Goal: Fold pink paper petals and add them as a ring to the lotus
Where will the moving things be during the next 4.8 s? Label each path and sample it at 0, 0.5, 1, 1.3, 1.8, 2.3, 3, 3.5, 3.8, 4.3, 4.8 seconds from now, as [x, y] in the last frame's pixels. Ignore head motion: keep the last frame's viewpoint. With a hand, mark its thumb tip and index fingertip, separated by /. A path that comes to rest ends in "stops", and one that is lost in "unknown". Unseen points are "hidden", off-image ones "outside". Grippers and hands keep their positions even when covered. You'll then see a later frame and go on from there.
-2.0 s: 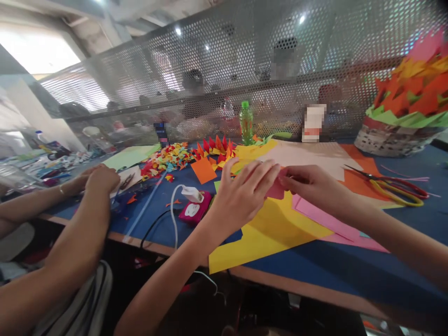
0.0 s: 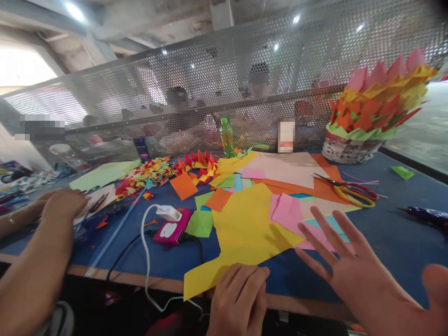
small pink paper square: [286, 209] [286, 209] [286, 209] [286, 209] [286, 209] [286, 209] [286, 209] [286, 209] [301, 211] [291, 192] [298, 196]
pink paper offcut: [305, 228] [305, 228] [305, 228] [305, 228] [305, 228] [299, 226] [305, 232] [332, 219] [344, 236] [349, 261] [347, 268]
left hand: [257, 282]/[272, 274] [257, 282]/[270, 273] [257, 282]/[270, 272] [259, 281]/[272, 272] [259, 280]/[272, 271] [247, 291]/[246, 259] [245, 293]/[251, 275] [282, 266]/[286, 259] [289, 212]/[295, 200] [287, 189]/[283, 192] [284, 195]/[278, 206]
right hand: [414, 262]/[336, 235] [332, 262]/[329, 224] [323, 277]/[352, 217] [322, 277]/[350, 217] [331, 260]/[321, 259] [304, 231]/[298, 225] [317, 234]/[308, 218] [393, 225]/[372, 208] [404, 269]/[383, 240] [383, 283]/[363, 252] [319, 213]/[327, 236]

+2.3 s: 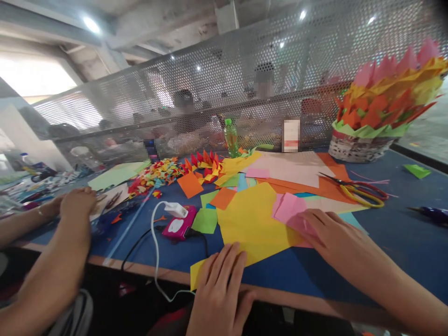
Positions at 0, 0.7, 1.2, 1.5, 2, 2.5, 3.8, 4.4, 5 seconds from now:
small pink paper square: [257, 173] [257, 173] [257, 173] [257, 173] [257, 173] [257, 173] [257, 173] [261, 172] [270, 163]
small pink paper square: [288, 207] [288, 207] [288, 207] [304, 210] [294, 190] [299, 193] [276, 201] [292, 193] [300, 183]
pink paper offcut: [302, 224] [308, 230] [335, 217] [348, 234] [353, 259] [351, 266] stops
left hand: [249, 283]/[248, 254] [247, 285]/[253, 269] [283, 261]/[287, 255] [292, 210]/[298, 199] [289, 187]/[286, 190] [285, 192]/[279, 203] [270, 206]/[275, 185] [265, 170]/[264, 164] [270, 166]/[269, 162]
right hand: [307, 228]/[301, 223] [320, 232]/[311, 216] [396, 222]/[376, 206] [410, 268]/[388, 238] [387, 282]/[367, 250] [319, 210]/[328, 232] [281, 206]/[279, 205] [299, 190]/[308, 199] [307, 187]/[311, 186]

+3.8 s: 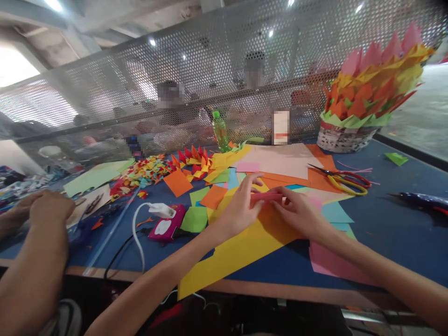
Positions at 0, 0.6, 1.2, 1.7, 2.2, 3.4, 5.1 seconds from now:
small pink paper square: [248, 167] [252, 167] [259, 158] [280, 183] [238, 177] [233, 177] [233, 177]
small pink paper square: [266, 196] [282, 187] [291, 175] [288, 187] hidden hidden hidden
pink paper offcut: [336, 259] [336, 259] [336, 259] [336, 259] hidden [362, 286] hidden
left hand: [261, 201]/[265, 181] [255, 165]/[254, 159] [260, 160]/[259, 156] [270, 171]/[275, 175] [252, 173]/[252, 164] [351, 299]/[340, 265] [350, 312]/[332, 278]
right hand: [271, 201]/[269, 200] [288, 185]/[297, 192] [296, 180]/[300, 180] [292, 187]/[284, 179] unknown

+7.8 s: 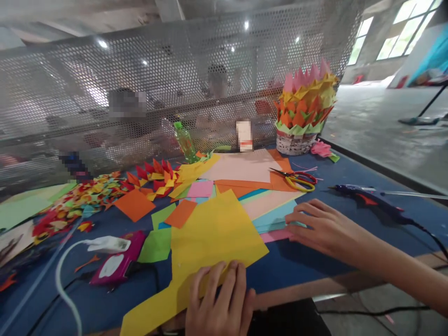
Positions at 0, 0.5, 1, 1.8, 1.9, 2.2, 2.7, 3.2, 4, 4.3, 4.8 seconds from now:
large pink paper sheet: [276, 236] [283, 222] [289, 252] [326, 301] [322, 265] [255, 236] [233, 207] [249, 198] [256, 222] [259, 217] [253, 202]
left hand: [243, 285]/[244, 266] [273, 242]/[274, 225] [288, 271]/[294, 275] outside unknown
right hand: [294, 235]/[292, 237] [301, 227]/[291, 229] [355, 283]/[325, 277] [306, 287]/[299, 267] [294, 271]/[287, 256] [306, 277]/[287, 287] [271, 223]/[270, 212] [291, 169]/[289, 167] [284, 190]/[283, 189] [283, 187]/[280, 183] [275, 181]/[272, 175]

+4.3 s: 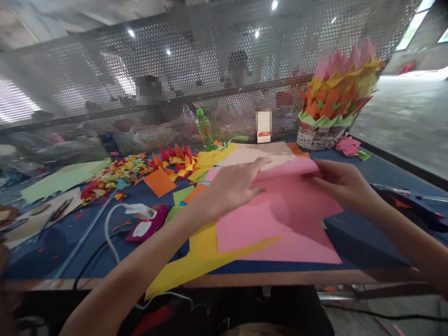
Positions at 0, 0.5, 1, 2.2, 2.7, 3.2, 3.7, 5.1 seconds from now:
large pink paper sheet: [274, 203] [269, 190] [263, 215] [275, 218] [276, 218] [272, 219] [256, 214] [257, 212]
left hand: [268, 190]/[273, 161] [242, 166]/[240, 159] [247, 192]/[257, 188] [272, 215]/[279, 203] [273, 217]/[281, 203] [274, 219]/[279, 203] [231, 212]/[233, 195] [265, 193]/[261, 184]
right hand: [304, 176]/[300, 173] [295, 170]/[291, 166] [305, 204]/[288, 204] [318, 225]/[297, 221] [319, 226]/[297, 222] [284, 206]/[276, 199] [285, 209]/[278, 198] [272, 190]/[271, 185]

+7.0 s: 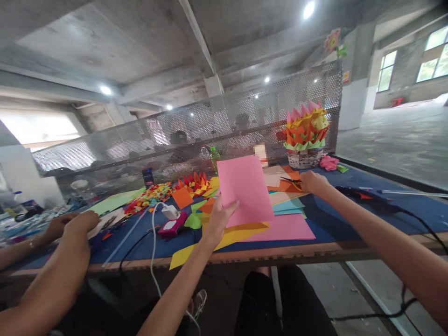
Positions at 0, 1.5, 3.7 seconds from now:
large pink paper sheet: [244, 190] [248, 206] hidden
red and yellow scissors: [298, 183] [292, 212] [317, 205]
left hand: [241, 199]/[236, 189] [239, 220]/[236, 203] [222, 197]/[218, 193]
right hand: [293, 184]/[295, 179] [284, 211]/[283, 205] unknown

